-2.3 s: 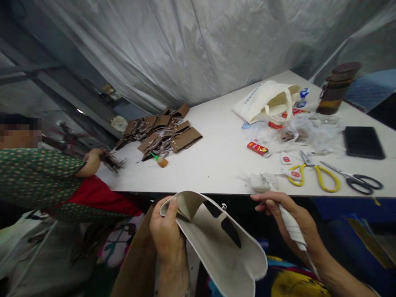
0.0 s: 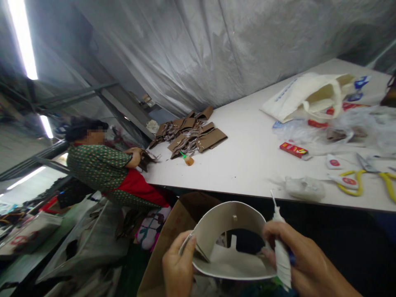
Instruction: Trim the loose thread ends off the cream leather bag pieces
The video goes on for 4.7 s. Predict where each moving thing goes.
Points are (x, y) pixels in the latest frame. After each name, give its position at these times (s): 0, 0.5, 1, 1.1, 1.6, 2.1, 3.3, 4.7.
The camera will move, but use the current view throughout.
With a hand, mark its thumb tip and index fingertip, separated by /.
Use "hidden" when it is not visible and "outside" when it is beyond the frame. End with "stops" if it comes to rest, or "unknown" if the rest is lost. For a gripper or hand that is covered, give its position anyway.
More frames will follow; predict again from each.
cream leather bag: (231, 247) (254, 233) (271, 221) (273, 221) (275, 223) (274, 227) (280, 232) (262, 233)
awl with white wrapped handle: (282, 252) (361, 230) (338, 195) (334, 194) (318, 192) (334, 198) (293, 192) (327, 215)
left hand: (197, 236)/(196, 234) (231, 205)/(229, 207) (249, 194)/(247, 199) (252, 194)/(250, 198) (254, 198)/(254, 200) (252, 200)/(252, 202) (259, 205)/(259, 204) (233, 193)/(229, 195)
right hand: (267, 252)/(265, 247) (320, 211)/(307, 201) (312, 186)/(309, 187) (310, 185)/(307, 187) (300, 184)/(300, 187) (305, 186)/(303, 187) (274, 190)/(271, 198) (289, 193)/(286, 201)

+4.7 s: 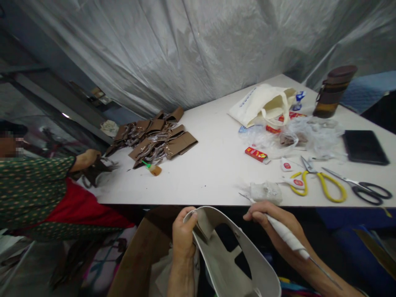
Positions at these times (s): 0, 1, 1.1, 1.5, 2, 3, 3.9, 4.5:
cream leather bag: (230, 257) (208, 246) (209, 246) (209, 246) (210, 249) (210, 255) stops
awl with white wrapped handle: (287, 236) (243, 253) (243, 253) (244, 251) (245, 254) (241, 258) (240, 258) (239, 254)
left hand: (199, 213)/(196, 214) (176, 242)/(175, 240) (176, 242)/(175, 241) (178, 242)/(177, 243) (179, 240)/(177, 246) (181, 255)/(177, 254) (173, 265)/(173, 261) (173, 265)/(175, 261)
right hand: (253, 213)/(250, 221) (238, 242)/(231, 240) (238, 242)/(232, 241) (239, 241)/(232, 238) (242, 245)/(236, 244) (245, 247)/(226, 240) (246, 248)/(226, 240) (250, 251)/(227, 239)

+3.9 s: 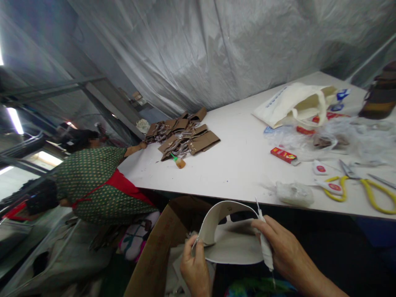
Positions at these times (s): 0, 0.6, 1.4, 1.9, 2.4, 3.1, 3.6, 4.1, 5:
cream leather bag: (231, 237) (231, 238) (228, 239) (228, 239) (229, 240) (228, 239) (220, 242) (232, 268) (247, 244)
awl with white wrapped handle: (265, 244) (263, 241) (262, 242) (261, 242) (262, 242) (261, 243) (256, 246) (248, 239) (260, 214)
left hand: (199, 240)/(198, 238) (199, 240)/(199, 239) (199, 238)/(196, 237) (198, 240)/(198, 239) (199, 240)/(199, 239) (199, 240)/(198, 240) (198, 246)/(191, 237) (193, 263)/(196, 245) (254, 219)/(254, 211)
right hand: (270, 237)/(251, 226) (275, 240)/(252, 225) (275, 243)/(250, 227) (274, 244)/(250, 227) (274, 243)/(250, 228) (272, 244)/(249, 228) (257, 239)/(242, 231) (246, 235)/(236, 228) (258, 211)/(252, 208)

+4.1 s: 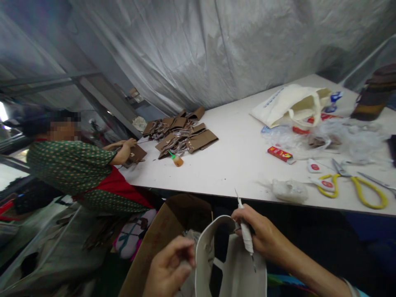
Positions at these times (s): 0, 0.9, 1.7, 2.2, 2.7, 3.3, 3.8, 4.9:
cream leather bag: (230, 261) (244, 238) (275, 225) (273, 222) (275, 228) (275, 231) (277, 232) (265, 228)
awl with white wrapped handle: (246, 233) (257, 210) (335, 201) (308, 202) (295, 200) (308, 195) (306, 195) (310, 197)
left hand: (192, 256)/(195, 239) (252, 215)/(251, 207) (269, 209)/(274, 213) (269, 205)/(270, 209) (270, 212)/(272, 212) (273, 213)/(274, 212) (273, 212)/(275, 213) (259, 205)/(258, 207)
right hand: (244, 229)/(234, 223) (255, 207)/(250, 203) (305, 191)/(303, 190) (290, 191)/(287, 190) (285, 190)/(281, 189) (289, 196)/(285, 205) (287, 194)/(286, 208) (291, 187)/(288, 189)

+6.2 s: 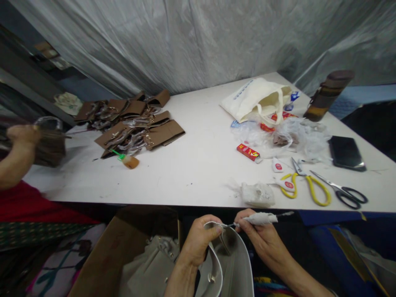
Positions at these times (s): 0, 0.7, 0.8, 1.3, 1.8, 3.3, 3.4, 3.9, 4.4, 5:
cream leather bag: (229, 264) (232, 266) (232, 266) (234, 271) (237, 286) outside outside outside outside outside
awl with white wrapped handle: (260, 219) (254, 213) (251, 212) (273, 228) (254, 251) (251, 255) (252, 254) (253, 255) (254, 256) (260, 255)
left hand: (224, 228)/(221, 227) (228, 230)/(224, 230) (229, 230)/(225, 231) (229, 231)/(224, 233) (227, 239)/(227, 239) (232, 246)/(229, 230) (234, 246)/(230, 230) (236, 246)/(229, 231) stops
right hand: (240, 219)/(237, 228) (238, 215)/(237, 228) (237, 214)/(237, 227) (249, 221)/(240, 218) (237, 244)/(234, 231) (241, 247)/(239, 240) (242, 247)/(240, 240) (245, 252)/(240, 240) (246, 248)/(243, 241) (244, 249)/(244, 238)

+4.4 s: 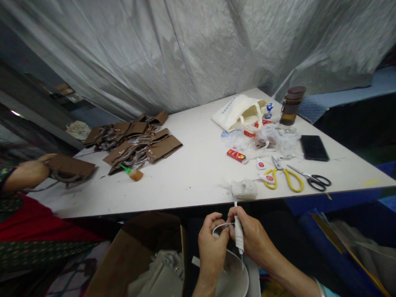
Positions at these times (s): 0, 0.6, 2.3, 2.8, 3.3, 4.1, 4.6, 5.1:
awl with white wrapped handle: (239, 233) (244, 231) hidden hidden (376, 215) (272, 185) (262, 196) (254, 197)
small white glue bottle with red label: (269, 178) (269, 178) (269, 178) (269, 178) (269, 178) (257, 183) (249, 186) (243, 188)
left hand: (227, 227)/(222, 216) (226, 228)/(221, 217) (199, 227)/(201, 224) (201, 226)/(202, 223) (186, 182)/(189, 183) (195, 179)/(195, 182) stops

